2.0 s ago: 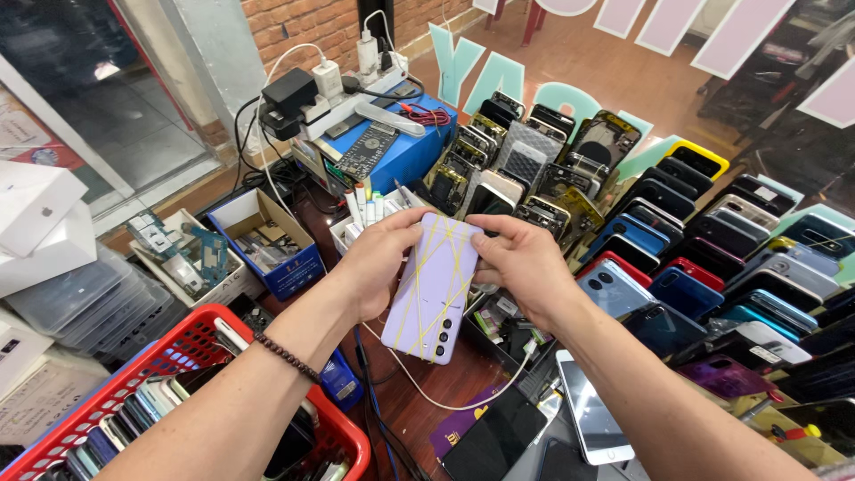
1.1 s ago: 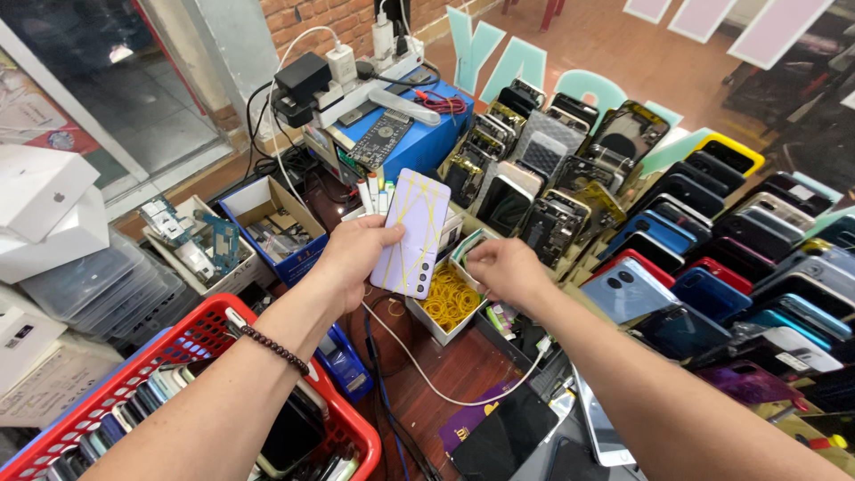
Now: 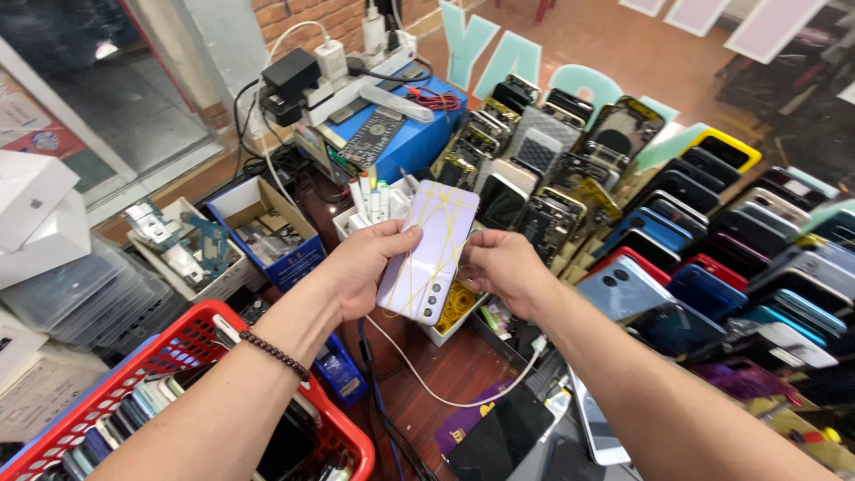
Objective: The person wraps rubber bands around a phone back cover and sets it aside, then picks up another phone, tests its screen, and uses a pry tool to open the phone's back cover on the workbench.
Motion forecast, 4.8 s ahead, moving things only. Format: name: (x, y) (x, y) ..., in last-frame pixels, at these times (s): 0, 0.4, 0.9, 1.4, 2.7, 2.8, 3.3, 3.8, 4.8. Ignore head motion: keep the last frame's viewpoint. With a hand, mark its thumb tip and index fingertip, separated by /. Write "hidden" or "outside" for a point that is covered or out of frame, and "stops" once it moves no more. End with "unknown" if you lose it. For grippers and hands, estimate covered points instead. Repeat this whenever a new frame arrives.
lavender smartphone: (427, 251) (453, 258) (445, 240) (448, 264) (441, 285) (422, 264) (455, 240) (495, 242) (487, 238)
yellow rubber band: (464, 254) (501, 239) (475, 218) (475, 247) (459, 260) (442, 250) (465, 225) (495, 223) (485, 222)
left hand: (419, 230)/(434, 230) (439, 232)/(464, 234) (431, 214)/(466, 216) (431, 232)/(464, 231) (442, 260)/(456, 264) (431, 234)/(451, 240) (446, 220)/(459, 214) (471, 206)/(496, 222) (470, 238)/(487, 227)
right hand: (459, 250)/(453, 250) (479, 241)/(470, 228) (476, 213)/(471, 214) (474, 243)/(461, 238) (483, 219)/(461, 152) (461, 244)/(437, 163) (497, 222)/(506, 210) (501, 227)/(482, 217) (511, 216)/(506, 207)

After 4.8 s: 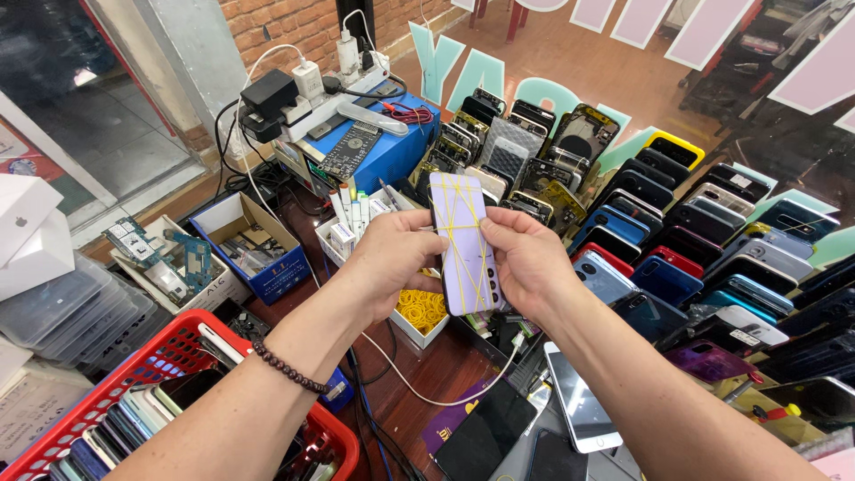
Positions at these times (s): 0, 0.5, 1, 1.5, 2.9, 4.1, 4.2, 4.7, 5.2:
lavender smartphone: (465, 243) (464, 235) (457, 237) (429, 213) (427, 204) (428, 223) (426, 225) (427, 223) (419, 219)
yellow rubber band: (462, 227) (461, 219) (443, 225) (422, 210) (424, 204) hidden hidden hidden hidden
left hand: (447, 242)/(463, 232) (444, 222)/(458, 221) (435, 187)/(429, 189) (408, 186)/(397, 181) (401, 178)/(393, 179) (423, 209)/(435, 216) (427, 214)/(439, 206) (444, 223)/(425, 191) (437, 216)/(417, 196)
right hand: (487, 221)/(482, 213) (486, 210)/(480, 204) (446, 221)/(438, 235) (439, 234)/(447, 209) (445, 220)/(448, 201) (448, 214)/(456, 201) (453, 216)/(444, 222) (463, 216)/(455, 225) (452, 234)/(445, 222)

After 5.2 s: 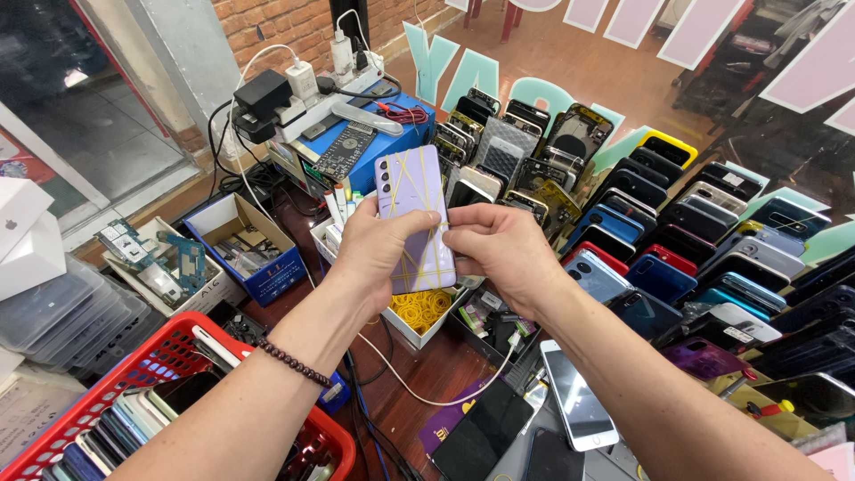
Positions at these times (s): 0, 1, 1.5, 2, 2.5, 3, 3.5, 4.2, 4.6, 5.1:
lavender smartphone: (415, 219) (416, 228) (430, 227) (420, 223) (435, 219) (440, 219) (438, 220) (397, 241) (382, 249) (386, 255)
left hand: (433, 216)/(413, 196) (437, 226)/(408, 205) (454, 248)/(434, 204) (415, 218)/(448, 220) (411, 201)/(429, 200) (420, 224)/(420, 214) (428, 229)/(425, 211) (394, 226)/(400, 239) (389, 244)/(401, 246) (393, 253)/(398, 244)
right hand: (448, 234)/(441, 222) (452, 225)/(446, 231) (463, 221)/(457, 230) (456, 209)/(460, 175) (461, 215)/(476, 201) (455, 228)/(475, 211) (450, 231)/(446, 210) (444, 220)/(451, 183) (436, 314)/(429, 300) (428, 294)/(430, 292)

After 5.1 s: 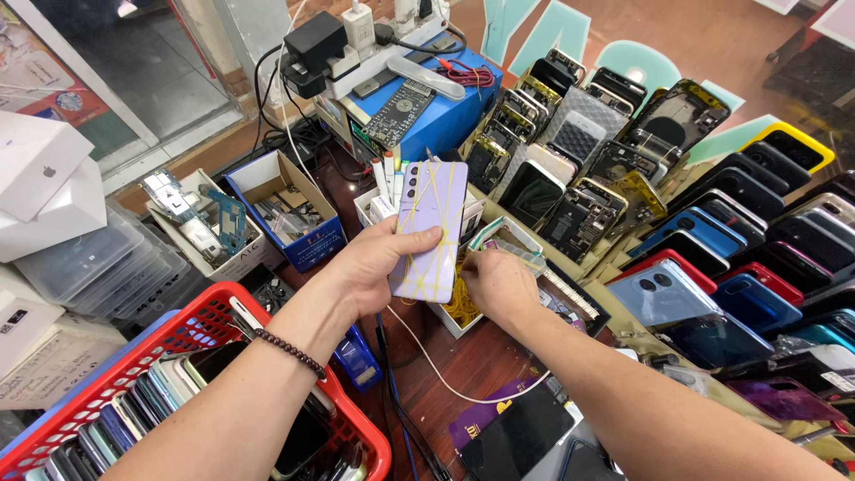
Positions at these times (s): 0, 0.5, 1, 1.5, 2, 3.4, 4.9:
lavender smartphone: (429, 231) (422, 244) (422, 255) (431, 245) (433, 236) (447, 281) (456, 211)
yellow rubber band: (465, 270) (473, 253) (461, 247) (463, 242) (462, 220) (493, 230) (471, 189)
left hand: (438, 231)/(443, 220) (424, 226)/(431, 224) (420, 235)/(433, 225) (421, 223)/(446, 217) (432, 215)/(448, 209) (465, 259)/(495, 257) (451, 189)/(473, 192)
right hand: (466, 274)/(468, 271) (479, 238)/(477, 244) (453, 237)/(448, 241) (462, 233)/(459, 239) (464, 225)/(462, 232) (545, 164)/(504, 136) (495, 189)/(491, 183)

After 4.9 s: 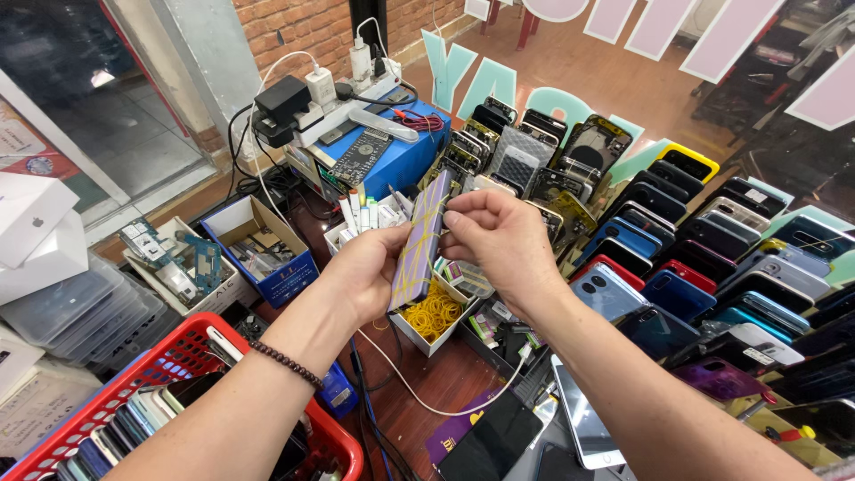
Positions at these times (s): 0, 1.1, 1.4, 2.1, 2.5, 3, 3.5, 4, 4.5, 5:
lavender smartphone: (421, 240) (417, 230) (417, 236) (386, 248) (384, 263) (381, 261) (392, 297) (386, 310) (401, 305) (393, 260)
yellow rubber band: (430, 218) (411, 215) (411, 218) (389, 228) hidden hidden hidden hidden hidden hidden
yellow rubber band: hidden hidden hidden hidden hidden (442, 290) (438, 237) (439, 261) (426, 236) (451, 238)
left hand: (414, 221)/(434, 222) (429, 227)/(409, 198) (434, 233)/(403, 203) (381, 231)/(386, 221) (367, 234)/(393, 237) (367, 216)/(395, 228) (399, 250)/(408, 254) (402, 259)/(414, 264) (425, 259)/(431, 249) (391, 194)/(415, 196)
right hand: (451, 217)/(448, 212) (448, 231)/(444, 234) (446, 233)/(437, 243) (448, 266)/(449, 267) (449, 322)/(446, 323) (445, 312)/(445, 308) (446, 239)/(443, 246) (446, 272)/(448, 276) (433, 233)/(431, 236) (503, 249)/(491, 252)

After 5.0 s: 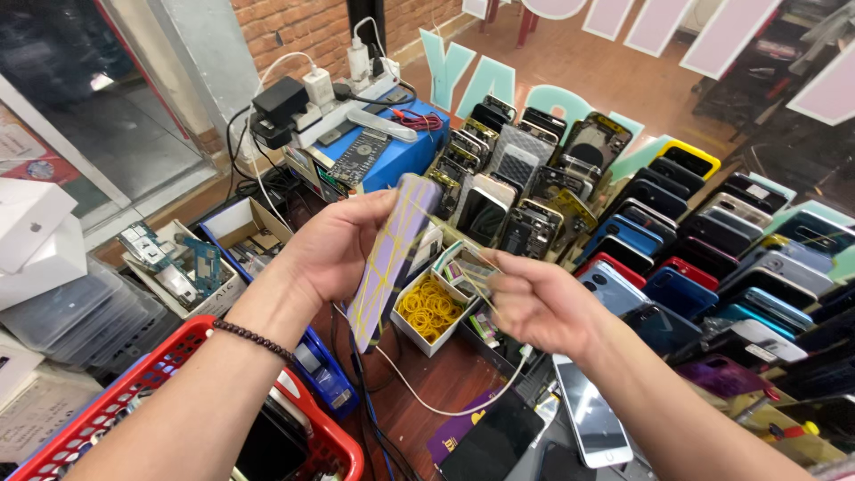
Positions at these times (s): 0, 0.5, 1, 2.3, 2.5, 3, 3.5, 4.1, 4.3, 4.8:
lavender smartphone: (394, 261) (432, 265) (598, 322) outside outside outside outside outside outside outside
yellow rubber band: (452, 238) (459, 215) (625, 270) outside outside outside outside outside outside outside
left hand: (391, 195)/(415, 196) (435, 205)/(447, 210) (585, 241)/(626, 242) outside outside outside outside outside outside outside
right hand: (503, 248)/(492, 251) (494, 221)/(489, 215) (661, 281)/(651, 252) outside outside outside outside outside outside outside

